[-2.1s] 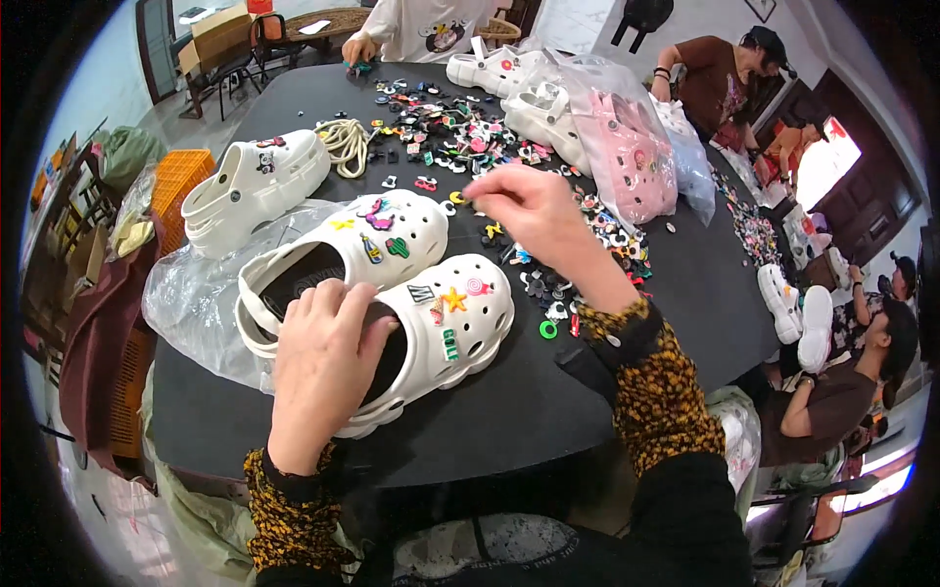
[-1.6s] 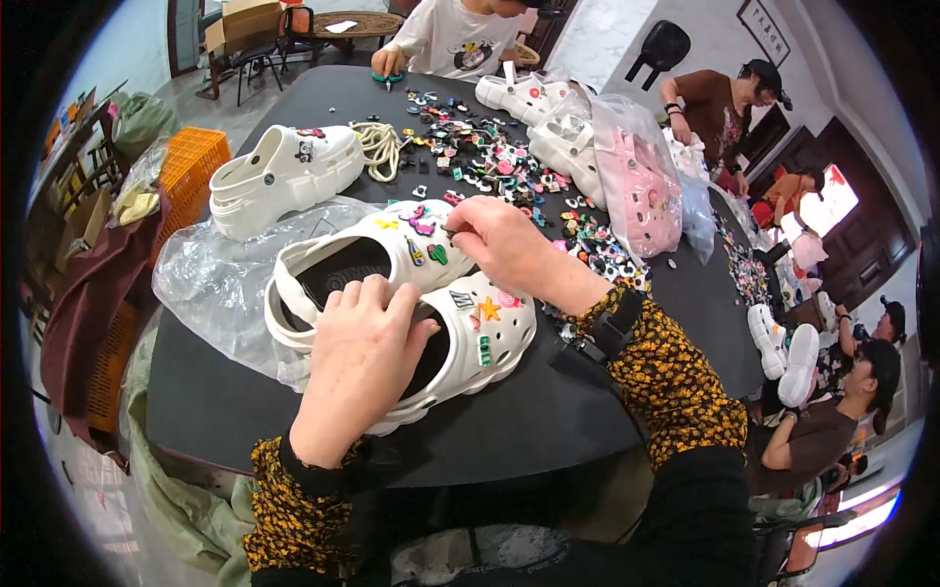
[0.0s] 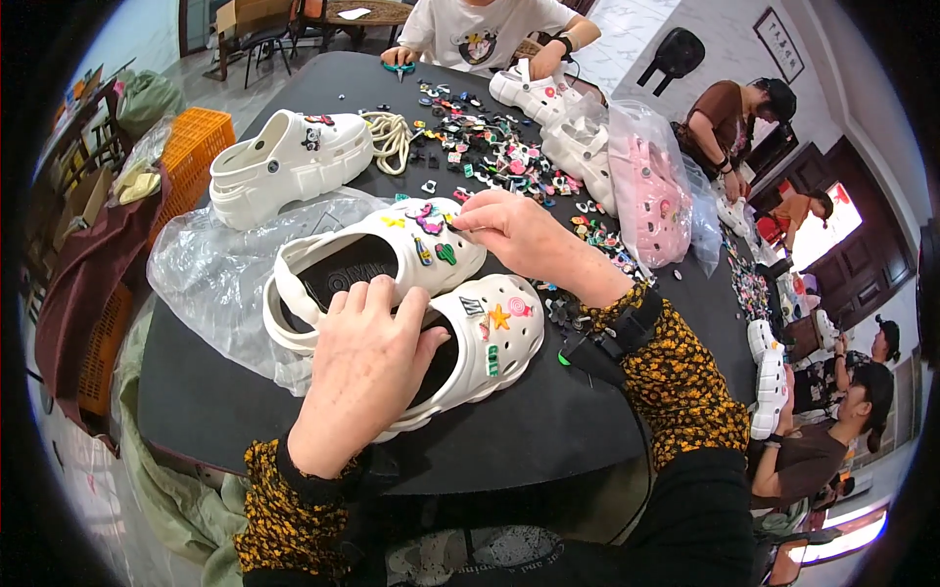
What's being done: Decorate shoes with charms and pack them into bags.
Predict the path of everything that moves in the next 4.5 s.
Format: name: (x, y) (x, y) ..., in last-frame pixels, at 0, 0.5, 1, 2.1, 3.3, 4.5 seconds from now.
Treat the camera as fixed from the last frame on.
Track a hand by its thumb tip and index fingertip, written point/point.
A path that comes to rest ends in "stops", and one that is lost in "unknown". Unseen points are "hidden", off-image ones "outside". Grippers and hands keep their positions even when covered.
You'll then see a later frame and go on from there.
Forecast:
left hand: (426, 339)/(417, 305) (423, 343)/(416, 306) (424, 345)/(418, 307) (420, 329)/(413, 300) (408, 323)/(408, 293) (401, 320)/(401, 292)
right hand: (471, 232)/(460, 227) (480, 249)/(450, 235) (475, 267)/(447, 252) (452, 225)/(442, 209) (604, 241)/(593, 233) (596, 290)/(595, 283)

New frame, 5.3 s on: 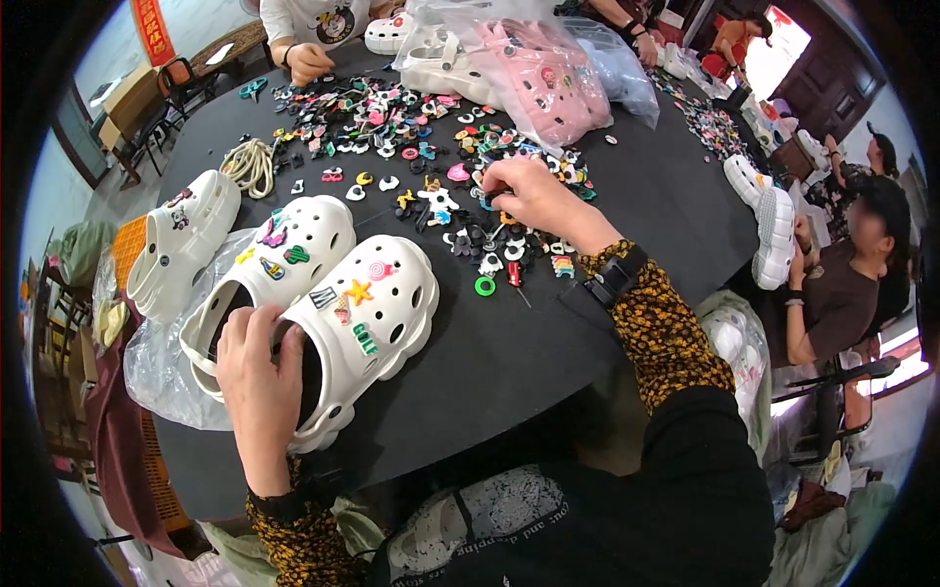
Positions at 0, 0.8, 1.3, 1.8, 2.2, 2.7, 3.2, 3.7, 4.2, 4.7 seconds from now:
small pink and black charm: hidden hidden (492, 227) (488, 217) (494, 192) (437, 172) (402, 155) hidden hidden hidden
right hand: (495, 201)/(492, 186) (506, 223)/(497, 217) (497, 232)/(498, 219) (493, 222)/(487, 215) (505, 194)/(492, 184) (441, 171)/(438, 173) (406, 167)/(404, 162) (452, 180)/(446, 171) (418, 202)/(413, 191) (417, 189)/(409, 186)

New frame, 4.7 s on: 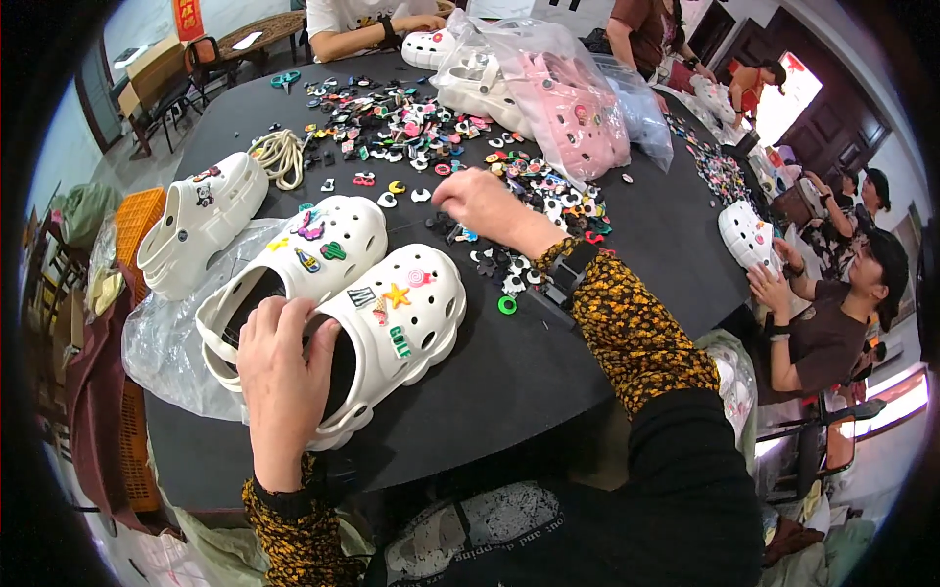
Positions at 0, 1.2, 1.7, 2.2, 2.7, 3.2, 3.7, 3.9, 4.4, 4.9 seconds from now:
red heart charm: hidden (430, 189) (340, 221) (346, 222) (348, 220) (349, 233) (349, 235) (351, 235) (345, 244) (336, 246)
right hand: (446, 205)/(438, 200) (432, 188)/(426, 184) (341, 212)/(338, 209) (357, 207)/(344, 206) (355, 218)/(348, 212) (359, 231)/(361, 226) (376, 242)/(361, 239) (393, 244)/(362, 242) (389, 253)/(358, 252) (368, 259)/(355, 256)

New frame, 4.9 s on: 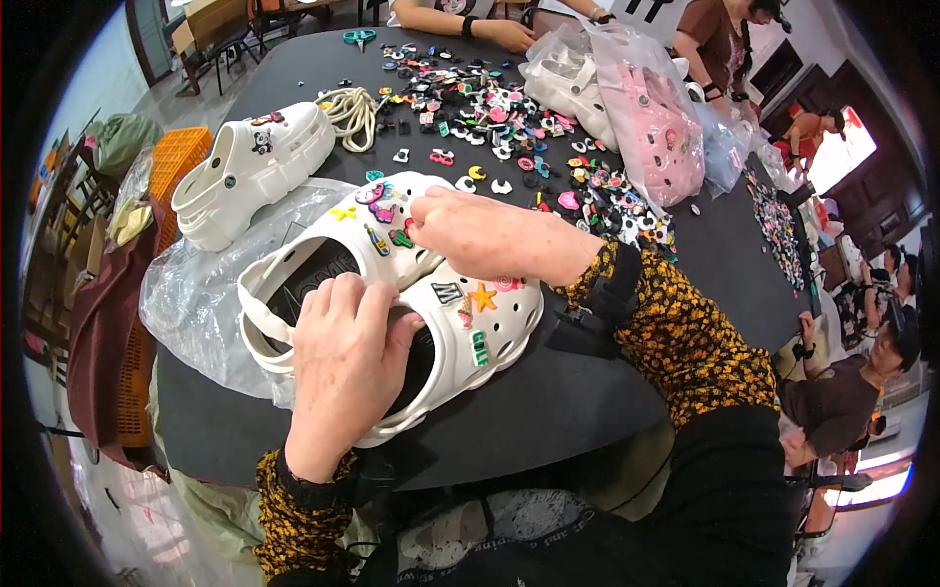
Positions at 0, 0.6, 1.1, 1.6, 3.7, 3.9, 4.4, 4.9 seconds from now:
white clog with cactus charm: (350, 249) (350, 249) (350, 249) (351, 248) (359, 246) (361, 244) (372, 246) (348, 262)
red heart charm: (410, 225) (426, 216) (425, 216) (413, 225) (426, 222) (423, 222) (435, 217) (435, 217)
left hand: (403, 321)/(387, 298) (398, 316)/(381, 293) (400, 317)/(382, 293) (402, 322)/(385, 300) (370, 240)/(386, 233) (373, 236)/(386, 232) (348, 232)/(352, 249) (231, 368)/(230, 342)
right hand: (443, 244)/(428, 239) (461, 208)/(433, 207) (421, 218)/(422, 173) (412, 234)/(408, 175) (457, 240)/(449, 249) (449, 237)/(442, 245) (504, 193)/(481, 191) (405, 313)/(385, 282)

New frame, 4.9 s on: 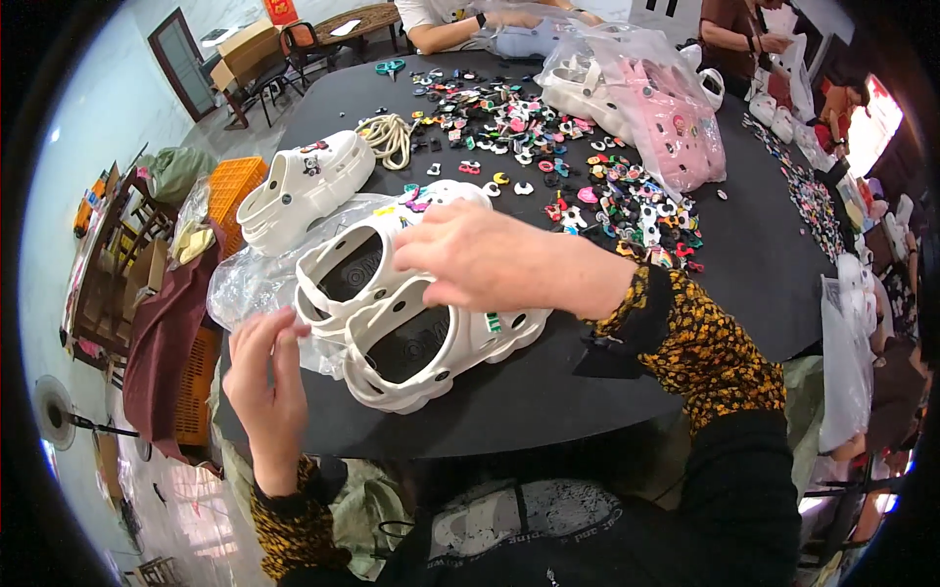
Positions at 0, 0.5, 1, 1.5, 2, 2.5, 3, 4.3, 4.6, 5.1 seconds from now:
white clog with cactus charm: (382, 252) (411, 235) (573, 184) (814, 231) (799, 225) stops
white clog with starfish charm: (441, 335) (428, 332) (629, 285) (773, 250) stops
pair of pink clogs: (674, 126) (674, 126) (674, 126) (674, 126) (674, 126) (674, 126) (675, 122) (573, 223) (561, 253) (561, 253)
clear plastic shoe bag: (660, 112) (660, 112) (660, 112) (660, 112) (660, 112) (660, 112) (656, 95) (555, 206) (530, 260) (517, 264)
left hand: (283, 334)/(285, 313) (286, 404)/(286, 385) (329, 387)/(325, 368) (339, 387)/(342, 372) (362, 386)/(357, 372) (366, 385)/(360, 370) (364, 386)/(360, 374) (305, 356)/(304, 335) (334, 317)/(338, 297) (436, 288)/(422, 224)
right hand: (430, 293)/(412, 269) (403, 289)/(397, 277) (646, 224)/(634, 210) (802, 211)/(796, 202) (702, 190)/(700, 185) (651, 199)/(647, 194) (645, 102)/(659, 81) (579, 210)/(589, 195) (568, 334)/(566, 318) (652, 228)/(646, 218)

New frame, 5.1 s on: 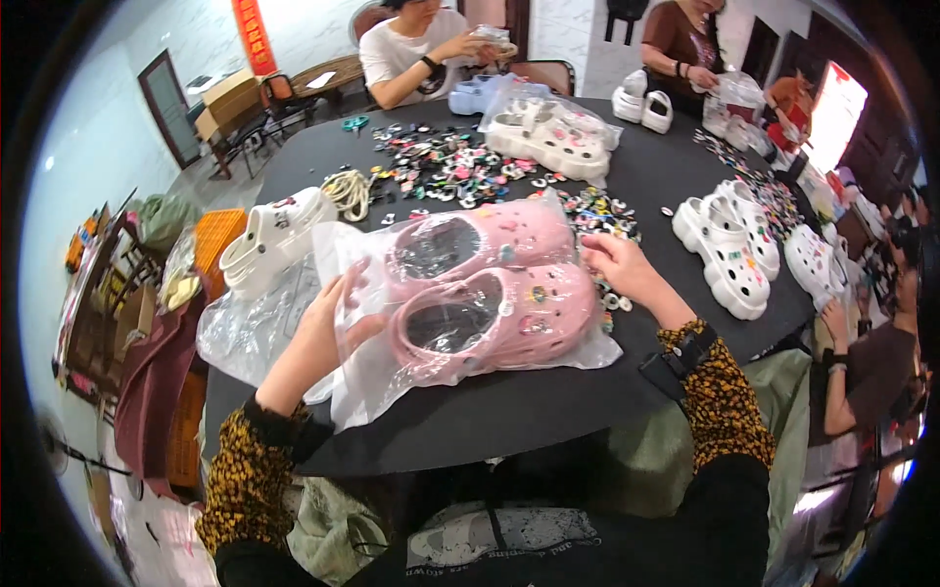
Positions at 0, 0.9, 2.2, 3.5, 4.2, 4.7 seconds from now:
pair of pink clogs: (489, 286) (496, 285) (458, 297) (522, 261) (522, 296) (522, 296)
clear plastic shoe bag: (455, 301) (471, 277) (545, 258) (621, 55) (440, 260) (424, 259)
left hand: (380, 325)/(366, 271) (441, 307)/(438, 292) (367, 305)/(377, 289) (474, 246)/(466, 227) (313, 277)/(325, 272) (287, 263)/(293, 282)
right hand: (584, 254)/(581, 246) (576, 254)/(569, 258) (646, 174)/(635, 179) (642, 59)/(631, 35) (428, 441)/(387, 413) (473, 239)/(431, 216)

